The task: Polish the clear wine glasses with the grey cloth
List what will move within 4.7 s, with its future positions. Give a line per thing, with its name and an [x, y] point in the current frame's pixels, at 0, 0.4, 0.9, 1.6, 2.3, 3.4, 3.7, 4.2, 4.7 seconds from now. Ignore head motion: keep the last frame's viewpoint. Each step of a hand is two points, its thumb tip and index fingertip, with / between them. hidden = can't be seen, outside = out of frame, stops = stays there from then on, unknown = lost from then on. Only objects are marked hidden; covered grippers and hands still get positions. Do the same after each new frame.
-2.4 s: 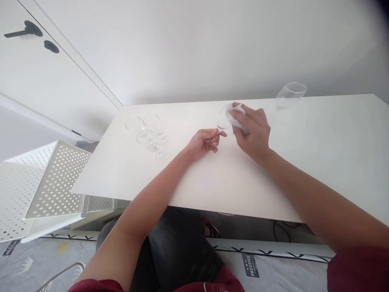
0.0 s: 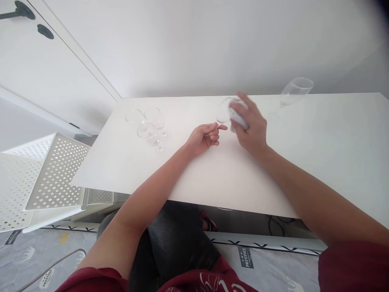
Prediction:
grey cloth: [238, 115] [238, 117] [238, 117] [242, 118] [237, 125] [238, 122] [238, 122] [238, 119] [235, 120]
left hand: [219, 123]/[218, 130] [217, 125]/[220, 128] [216, 124]/[216, 128] [214, 122]/[217, 130] [210, 115]/[209, 109] [224, 121]/[223, 134] [225, 119]/[222, 137] [225, 120]/[220, 136] [227, 128]/[226, 130]

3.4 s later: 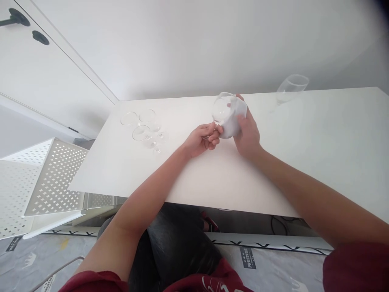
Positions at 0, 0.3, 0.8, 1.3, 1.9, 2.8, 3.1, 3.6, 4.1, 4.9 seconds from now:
grey cloth: [234, 121] [234, 121] [233, 118] [231, 119] [211, 136] [214, 138] [218, 130] [220, 127] [221, 136] [221, 129]
clear wine glass: [222, 114] [226, 115] [224, 114] [226, 111] [225, 112] [219, 116] [214, 114] [210, 110] [209, 115] [212, 115]
left hand: [219, 120]/[220, 134] [220, 118]/[219, 137] [220, 119]/[216, 136] [223, 128]/[223, 129] [214, 117]/[224, 123] [217, 121]/[222, 131] [211, 114]/[225, 128] [212, 115]/[223, 117] [208, 114]/[214, 107] [216, 119]/[213, 108]

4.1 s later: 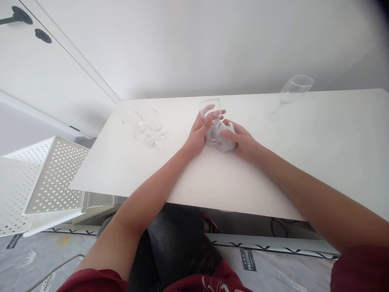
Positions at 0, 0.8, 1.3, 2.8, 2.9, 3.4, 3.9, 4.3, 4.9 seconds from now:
grey cloth: [223, 136] [223, 130] [243, 120] [235, 125] [238, 124] [235, 124] [234, 132] [224, 139] [224, 136]
clear wine glass: [211, 115] [214, 115] [209, 115] [211, 126] [211, 126] [213, 128] [206, 121] [210, 118] [219, 114]
left hand: [210, 114]/[216, 107] [219, 119]/[215, 108] [214, 122]/[205, 108] [223, 139]/[216, 120] [224, 139]/[217, 120] [225, 140]/[221, 123] [220, 131]/[212, 112] [219, 126]/[210, 103] [220, 126]/[215, 101]
right hand: [220, 131]/[224, 133] [215, 134]/[228, 134] [244, 108]/[247, 120] [226, 123]/[227, 117] [226, 123]/[229, 117] [225, 125]/[228, 115] [227, 121]/[229, 130] [221, 142]/[208, 135] [226, 139]/[212, 135]

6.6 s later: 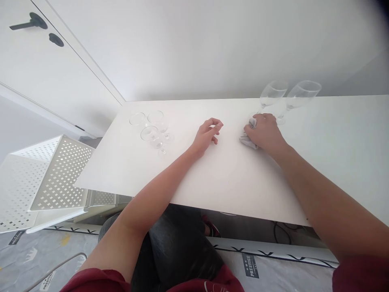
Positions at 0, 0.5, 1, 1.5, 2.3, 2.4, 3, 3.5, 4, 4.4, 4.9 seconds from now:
clear wine glass: [270, 98] [279, 101] [275, 97] stops
clear wine glass: [159, 123] [159, 123] [159, 123] [159, 123] [159, 123] [159, 123] [159, 123] [159, 123] [159, 123] [149, 126] [161, 125]
left hand: [223, 123]/[222, 129] [204, 114]/[202, 119] [173, 116]/[173, 116] [172, 112]/[167, 114] [153, 110]/[167, 113] [153, 108]/[171, 111] [146, 109]/[171, 112] [139, 108]/[166, 108] [137, 113]/[170, 115] [139, 116]/[165, 117] [165, 118]/[176, 120]

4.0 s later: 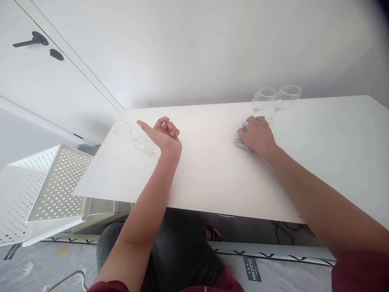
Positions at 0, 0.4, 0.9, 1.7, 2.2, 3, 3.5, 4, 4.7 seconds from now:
grey cloth: [242, 140] [242, 139] [243, 140] [240, 144] [233, 143] [227, 153] [220, 143] [222, 133] [226, 133]
clear wine glass: [145, 132] [146, 133] [157, 131] [196, 119] [229, 133] [220, 126] [201, 121] [205, 128] [209, 128]
left hand: [134, 121]/[165, 121] [136, 123]/[161, 123] [161, 124]/[171, 125] [206, 133]/[201, 146] [225, 146]/[216, 158] [224, 138]/[214, 113] [212, 127]/[201, 111] [218, 136]/[214, 120] [223, 137]/[223, 122]
right hand: [241, 129]/[245, 124] [238, 129]/[244, 125] [239, 130]/[244, 124] [242, 126]/[242, 116] [225, 130]/[223, 124] [221, 139]/[222, 128] [225, 145]/[217, 141] [220, 138]/[216, 135] [220, 136]/[219, 135]

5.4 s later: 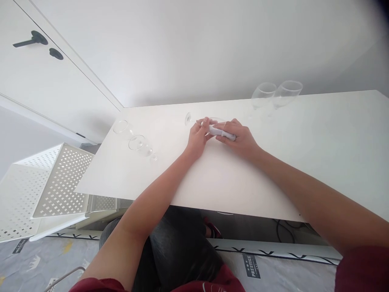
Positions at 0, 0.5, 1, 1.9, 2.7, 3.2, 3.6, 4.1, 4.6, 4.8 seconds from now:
left hand: [207, 116]/[214, 123] [199, 114]/[209, 120] [202, 118]/[211, 114] [210, 121]/[213, 118] [210, 121]/[213, 112] [210, 121]/[212, 113] [211, 120]/[213, 111] [211, 122]/[209, 112] [209, 120]/[211, 112] [210, 122]/[209, 116]
right hand: [218, 134]/[215, 129] [218, 134]/[215, 128] [219, 138]/[208, 133] [213, 141]/[207, 122] [214, 138]/[211, 123] [214, 139]/[209, 124] [215, 137]/[211, 120] [214, 138]/[210, 122] [218, 136]/[212, 120] [216, 139]/[207, 128]

